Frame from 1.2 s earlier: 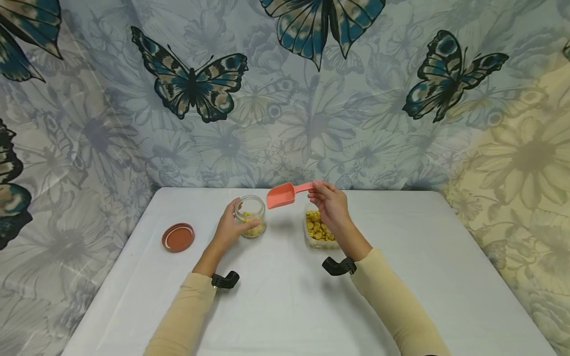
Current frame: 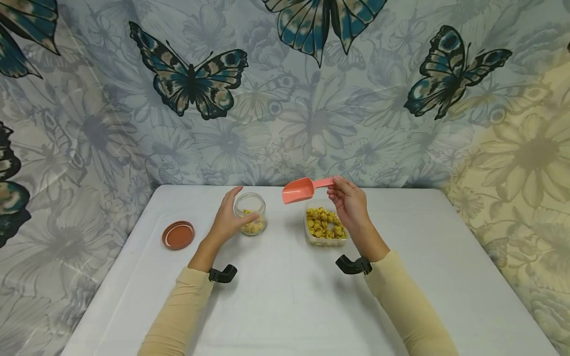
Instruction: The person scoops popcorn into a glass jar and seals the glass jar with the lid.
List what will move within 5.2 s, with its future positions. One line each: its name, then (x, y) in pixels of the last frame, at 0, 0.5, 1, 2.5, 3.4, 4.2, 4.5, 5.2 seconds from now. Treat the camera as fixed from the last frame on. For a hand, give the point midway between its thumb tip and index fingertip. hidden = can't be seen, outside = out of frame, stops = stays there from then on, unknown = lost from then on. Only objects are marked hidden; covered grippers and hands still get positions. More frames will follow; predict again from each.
pink plastic scoop: (303, 189) (311, 190) (318, 192) (335, 206) (345, 212) (346, 214) (346, 215) (342, 219)
left hand: (257, 199) (264, 198) (277, 199) (305, 216) (318, 223) stops
right hand: (342, 177) (351, 177) (360, 181) (373, 192) (378, 194) (360, 198) (357, 197) (356, 200)

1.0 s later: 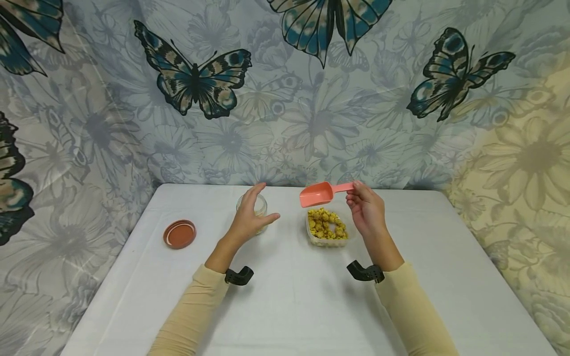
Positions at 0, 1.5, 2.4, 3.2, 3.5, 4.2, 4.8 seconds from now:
pink plastic scoop: (321, 193) (337, 207) (347, 212) (348, 215) (348, 216) (344, 219) (343, 225)
left hand: (279, 199) (307, 216) (320, 223) stops
right hand: (362, 181) (376, 193) (381, 195) (362, 198) (359, 198) (358, 201) (373, 213)

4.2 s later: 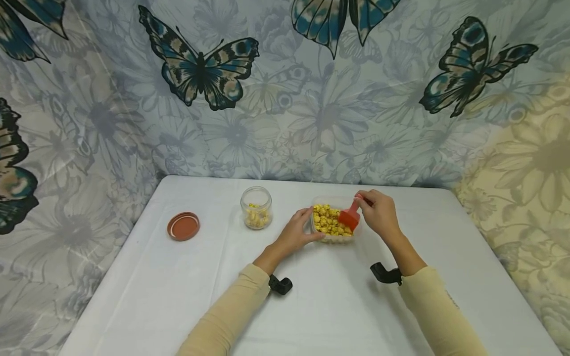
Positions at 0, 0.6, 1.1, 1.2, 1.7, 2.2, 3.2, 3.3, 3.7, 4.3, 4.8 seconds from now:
pink plastic scoop: (351, 217) (349, 222) (340, 222) (340, 222) (345, 223) (349, 222) stops
right hand: (366, 198) (380, 211) (369, 215) (369, 215) (378, 216) (384, 215) (387, 216) stops

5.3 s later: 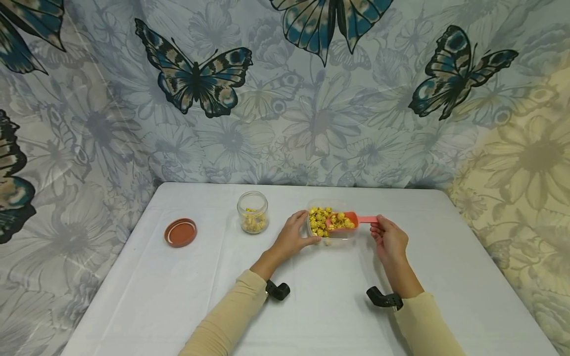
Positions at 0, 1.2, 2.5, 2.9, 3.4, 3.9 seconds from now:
pink plastic scoop: (349, 222) (347, 218) (338, 211) (334, 209) (331, 201) (325, 197)
left hand: (322, 225) (319, 223) (313, 217) (313, 215) (310, 211) (303, 207)
right hand: (386, 215) (386, 212) (377, 201) (372, 197) (370, 190) (364, 186)

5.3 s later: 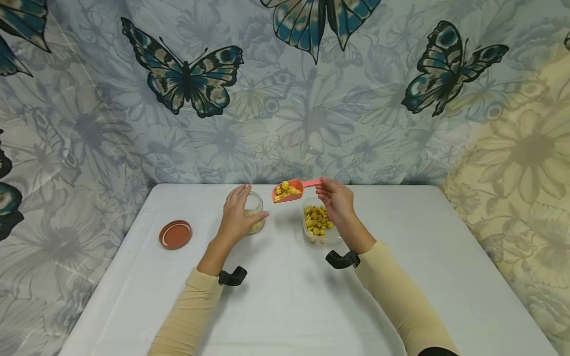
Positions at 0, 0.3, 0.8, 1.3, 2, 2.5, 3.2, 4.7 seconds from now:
pink plastic scoop: (292, 190) (287, 191) (278, 194) (275, 195) (269, 191) (267, 189) (259, 193) (261, 192)
left hand: (266, 199) (262, 199) (256, 201) (253, 206) stops
right hand: (330, 177) (324, 179) (315, 181) (312, 182) (300, 173) (293, 169) (279, 170) (277, 169)

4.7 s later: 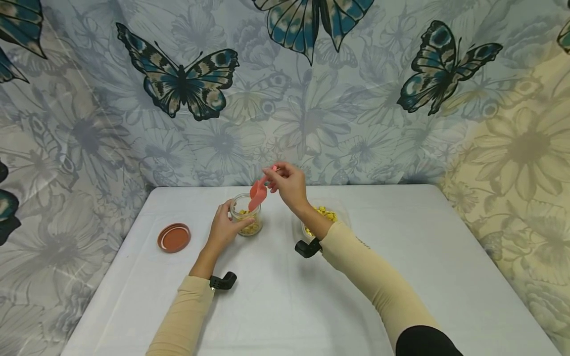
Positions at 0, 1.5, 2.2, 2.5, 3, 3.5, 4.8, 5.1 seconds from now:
pink plastic scoop: (258, 194) (268, 189) (283, 187) (289, 186) (299, 186) (309, 186) (329, 193) (331, 195)
left hand: (251, 209) (250, 209) (249, 209) (248, 206) (253, 202) (260, 199) (286, 201) (292, 206)
right hand: (274, 170) (301, 167) (319, 166) (326, 166) (337, 167) (349, 168) (370, 174) (371, 177)

